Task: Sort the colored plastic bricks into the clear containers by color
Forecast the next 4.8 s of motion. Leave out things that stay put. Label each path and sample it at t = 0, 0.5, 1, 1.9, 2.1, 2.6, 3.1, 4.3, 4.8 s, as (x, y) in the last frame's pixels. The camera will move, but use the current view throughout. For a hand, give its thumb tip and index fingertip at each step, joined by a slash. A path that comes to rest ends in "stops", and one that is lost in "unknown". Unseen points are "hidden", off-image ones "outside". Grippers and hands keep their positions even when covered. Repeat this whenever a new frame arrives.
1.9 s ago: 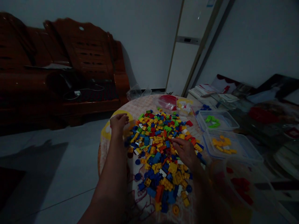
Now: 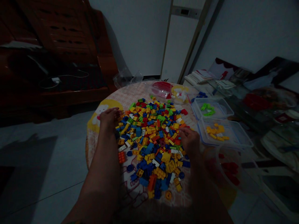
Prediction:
small white brick: hidden hidden hidden hidden hidden (167, 128) (179, 97) hidden hidden
white brick: hidden hidden hidden hidden hidden hidden hidden (183, 134) (175, 120)
right hand: (179, 131)/(176, 131) (175, 130)/(174, 133) (187, 93)/(187, 95) (168, 129)/(168, 131) (165, 130)/(167, 129) (166, 129)/(167, 129) (176, 101)/(178, 96) (184, 135)/(183, 140) (175, 122)/(176, 122)

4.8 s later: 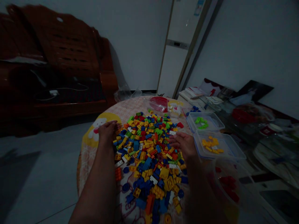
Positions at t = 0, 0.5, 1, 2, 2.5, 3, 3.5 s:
white brick: (172, 133) (173, 109) hidden hidden hidden hidden hidden
small white brick: hidden hidden hidden (187, 153) (179, 147) (168, 122) hidden
right hand: (173, 135)/(174, 135) (173, 107)/(173, 105) (169, 164)/(164, 167) (186, 155)/(187, 155) (181, 148)/(178, 149) (170, 122)/(171, 120) unknown

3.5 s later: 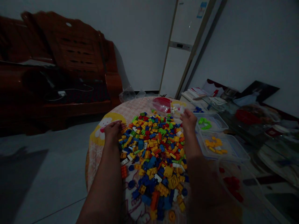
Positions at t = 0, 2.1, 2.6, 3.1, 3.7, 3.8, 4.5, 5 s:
long white brick: hidden (184, 161) (181, 150) (178, 111) hidden hidden hidden hidden
white rectangular brick: (176, 165) (176, 165) (176, 165) (176, 165) (176, 165) (176, 165) (174, 161) (177, 141)

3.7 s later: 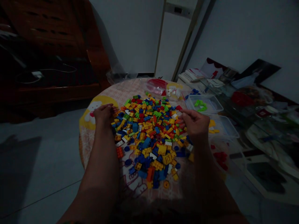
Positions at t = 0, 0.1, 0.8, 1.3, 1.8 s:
white rectangular brick: (168, 143) (168, 143) (168, 141) (171, 122) (169, 91)
right hand: (183, 114)/(179, 112) (183, 128)/(180, 126) (170, 144)/(168, 145) (170, 124)/(172, 123) (172, 87)/(175, 87)

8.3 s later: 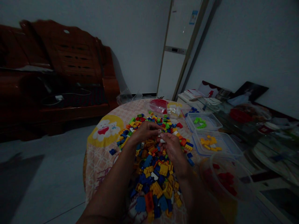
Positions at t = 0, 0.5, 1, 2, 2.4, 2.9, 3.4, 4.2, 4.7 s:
small red brick: hidden hidden hidden hidden hidden hidden hidden (150, 153) (212, 161)
left hand: (162, 133)/(163, 131) (140, 117)/(139, 115) (135, 115)/(134, 114) (159, 126)/(157, 126) (132, 129)/(133, 128) (118, 136)/(119, 132) (124, 136)/(123, 131) (125, 135)/(125, 131) (125, 135)/(125, 131)

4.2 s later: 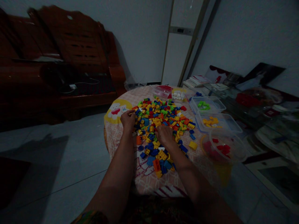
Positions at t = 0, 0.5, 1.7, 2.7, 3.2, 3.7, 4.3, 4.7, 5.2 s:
small red brick: (156, 129) (209, 131) hidden hidden hidden hidden hidden hidden hidden
right hand: (156, 132)/(157, 133) (208, 133)/(209, 132) (155, 126)/(154, 126) (201, 126)/(200, 124) (210, 128)/(209, 125) (179, 132)/(175, 130) (177, 126)/(178, 123) (182, 129)/(179, 125) (183, 129)/(180, 124)

